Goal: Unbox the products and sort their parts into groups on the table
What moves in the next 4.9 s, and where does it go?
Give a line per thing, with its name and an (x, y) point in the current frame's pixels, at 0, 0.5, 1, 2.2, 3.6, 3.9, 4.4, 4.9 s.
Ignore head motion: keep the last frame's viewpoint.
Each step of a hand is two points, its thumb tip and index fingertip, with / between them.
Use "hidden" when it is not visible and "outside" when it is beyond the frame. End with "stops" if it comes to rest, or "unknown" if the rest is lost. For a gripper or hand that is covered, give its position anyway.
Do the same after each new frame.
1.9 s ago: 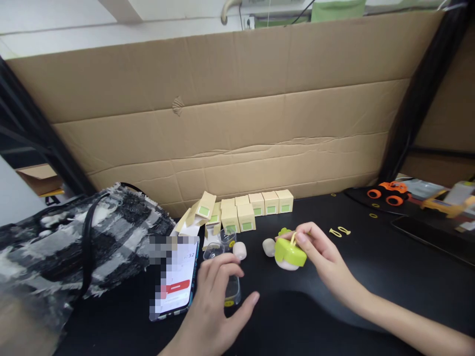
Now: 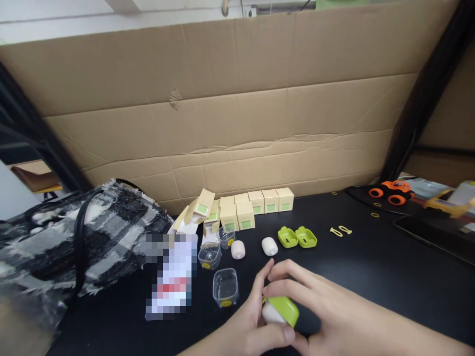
green plastic lid: (284, 309) (302, 230) (284, 255) (289, 303) (304, 237) stops
white egg-shaped insert: (272, 313) (251, 241) hidden (249, 242) stops
small tan carton: (285, 199) (285, 199) (285, 199) (285, 199) (285, 199) (285, 199) (290, 195) (264, 269)
left hand: (294, 339)/(275, 262) (255, 252)/(258, 238) (267, 243)/(267, 246) (283, 296)/(280, 292) (284, 288)/(284, 288) (288, 299)/(286, 294) (287, 321)/(297, 313) (268, 286)/(262, 240)
right hand: (300, 336)/(265, 307) (299, 238)/(295, 216) (286, 273)/(279, 241) (284, 321)/(265, 290) (343, 216)/(349, 218) (316, 202)/(316, 201) (289, 201)/(286, 188) (273, 278)/(269, 247)

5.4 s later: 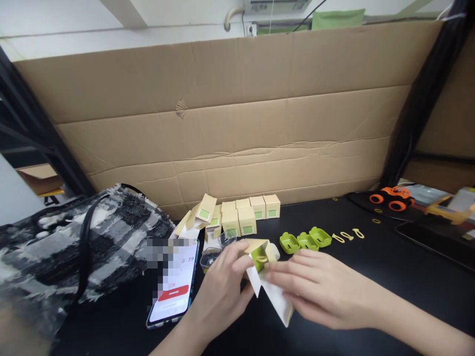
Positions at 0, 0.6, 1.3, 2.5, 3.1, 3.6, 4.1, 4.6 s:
small tan carton: (261, 265) (260, 256) (249, 245) (235, 236) (226, 232) (235, 239) (283, 201) (340, 208)
green plastic lid: (259, 258) (271, 265) (295, 282) (302, 301) stops
yellow plastic loop: (262, 259) (282, 274) (297, 276) (312, 310) stops
left hand: (248, 273)/(260, 264) (244, 267)/(260, 274) (234, 252)/(238, 241) (221, 236)/(234, 225) (234, 227)/(232, 220) (235, 228)/(243, 226) (228, 225)/(229, 225) (235, 238)/(234, 234)
right hand: (290, 295)/(268, 283) (286, 276)/(285, 277) (304, 276)/(304, 280) (265, 245)/(260, 244) (259, 261)/(244, 249) (264, 270)/(262, 272) (300, 208)/(295, 202) (310, 218)/(309, 210)

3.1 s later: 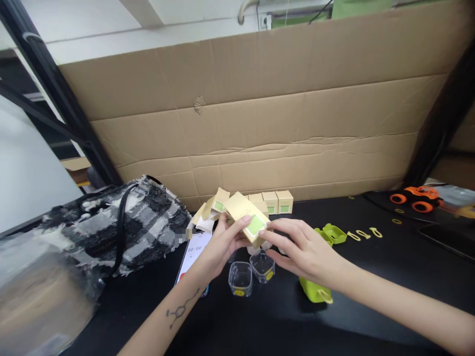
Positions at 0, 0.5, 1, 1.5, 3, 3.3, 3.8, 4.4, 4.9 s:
small tan carton: (247, 218) (255, 224) (297, 194) (356, 203) (349, 202) stops
green plastic lid: (315, 289) (315, 289) (315, 289) (315, 289) (300, 292) (311, 274) (321, 222) (309, 233) (286, 250)
white egg-shaped insert: hidden hidden hidden hidden (288, 302) (294, 281) (277, 229) stops
yellow plastic loop: (326, 297) (326, 297) (326, 297) (326, 297) (303, 279) (322, 266) hidden hidden (303, 247)
left hand: (251, 216)/(247, 210) (251, 217)/(258, 216) (244, 214)/(244, 214) (251, 226)/(250, 223) (303, 317)/(306, 297) (310, 309)/(294, 272) (291, 239)/(280, 226) (292, 220)/(285, 223) (287, 252)/(277, 247)
right hand: (274, 248)/(260, 236) (280, 255)/(277, 258) (315, 202)/(309, 196) (324, 213)/(322, 205) (319, 326)/(283, 293) (318, 311)/(299, 266) (316, 232)/(311, 217) (305, 248)/(298, 232) (296, 258)/(293, 251)

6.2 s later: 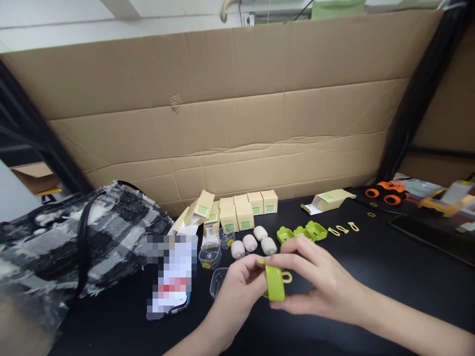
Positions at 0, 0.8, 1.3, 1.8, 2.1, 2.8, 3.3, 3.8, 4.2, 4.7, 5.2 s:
green plastic lid: (274, 281) (302, 254) stops
yellow plastic loop: (286, 278) (297, 298) (337, 244) (358, 244) (371, 244) stops
small tan carton: (245, 216) (245, 216) (245, 216) (245, 216) (245, 216) (250, 231) (257, 279) (240, 264) (252, 266) (247, 251) (223, 231)
green plastic lid: hidden hidden hidden hidden hidden hidden hidden hidden hidden (264, 269) (289, 255)
yellow plastic loop: hidden hidden hidden hidden hidden hidden hidden (256, 275) (264, 276) (273, 277) (299, 252)
left hand: (283, 267)/(282, 269) (300, 296)/(286, 300) (298, 310)/(288, 302) (236, 299)/(246, 289) (213, 305)/(243, 286) (247, 281)/(248, 250) (262, 298)/(252, 263) (244, 296)/(253, 285) (262, 302)/(267, 290) (244, 276)/(252, 290) (222, 247)/(216, 231)
right hand: (275, 308)/(269, 263) (301, 270)/(302, 255) (336, 254)/(334, 250) unknown

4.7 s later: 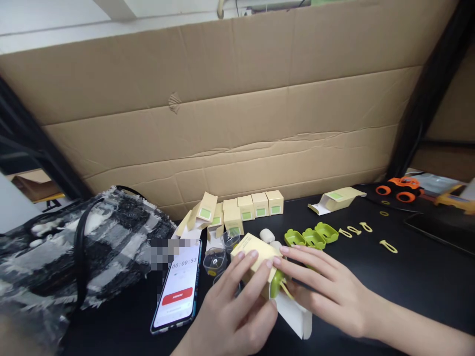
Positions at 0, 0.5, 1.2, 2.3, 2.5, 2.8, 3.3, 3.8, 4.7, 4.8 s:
small tan carton: (257, 261) (229, 240) (274, 242) (350, 184) stops
clear plastic cup: hidden (288, 267) (305, 295) (305, 295) (305, 295) outside (223, 340) (214, 326) stops
green plastic lid: (276, 282) (303, 265) (305, 285) (305, 285) (302, 283) (291, 347) (303, 292) (296, 299) (297, 316) (307, 321)
white egg-shaped insert: hidden hidden hidden hidden hidden hidden (294, 300) (288, 311) (285, 328) (285, 326)
yellow plastic loop: (286, 290) (314, 260) hidden (309, 283) (305, 275) (293, 328) (307, 267) (306, 277) (303, 297) (305, 292)
left hand: (255, 290)/(264, 306) (228, 256)/(221, 240) (266, 230)/(270, 234) (268, 299)/(277, 300) (282, 317)/(283, 303) outside/(276, 274) (224, 348)/(216, 306) (285, 268)/(291, 278) outside/(277, 250) outside/(277, 252)
right hand: (297, 288)/(287, 290) (314, 264)/(321, 274) (319, 269)/(307, 271) (316, 218)/(313, 212) (307, 272)/(307, 264) (294, 329)/(298, 334) (302, 264)/(302, 273) (300, 319)/(290, 282) (312, 338)/(294, 329) (314, 339)/(311, 312)

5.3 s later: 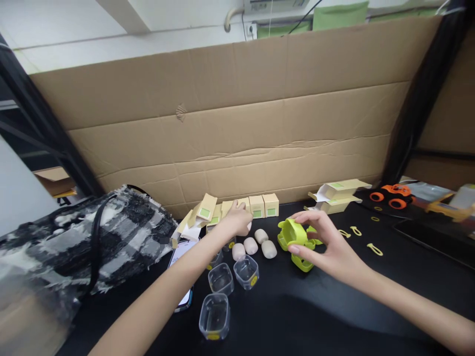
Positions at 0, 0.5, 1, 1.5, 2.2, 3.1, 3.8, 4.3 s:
green plastic lid: (294, 234) (283, 252) (270, 267) (272, 276) (294, 275) (299, 260) stops
yellow plastic loop: (289, 260) (295, 248) (281, 260) (283, 269) (282, 268) (314, 258) (349, 248) (349, 248)
small tan carton: (230, 220) (230, 220) (230, 220) (230, 220) (230, 220) (230, 220) (228, 217) (235, 211)
left hand: (260, 227)/(259, 221) (277, 253)/(277, 255) (274, 274)/(269, 260) (279, 282)/(278, 271) (282, 273)/(285, 276) (286, 287)/(281, 279) (246, 269)/(252, 273) (236, 251)/(238, 236)
right hand: (290, 244)/(296, 225) (284, 268)/(285, 245) (278, 277)/(286, 268) (285, 282)/(294, 279) (298, 289)/(287, 267) (321, 266)/(316, 261) (229, 219)/(229, 210) (236, 220)/(230, 197)

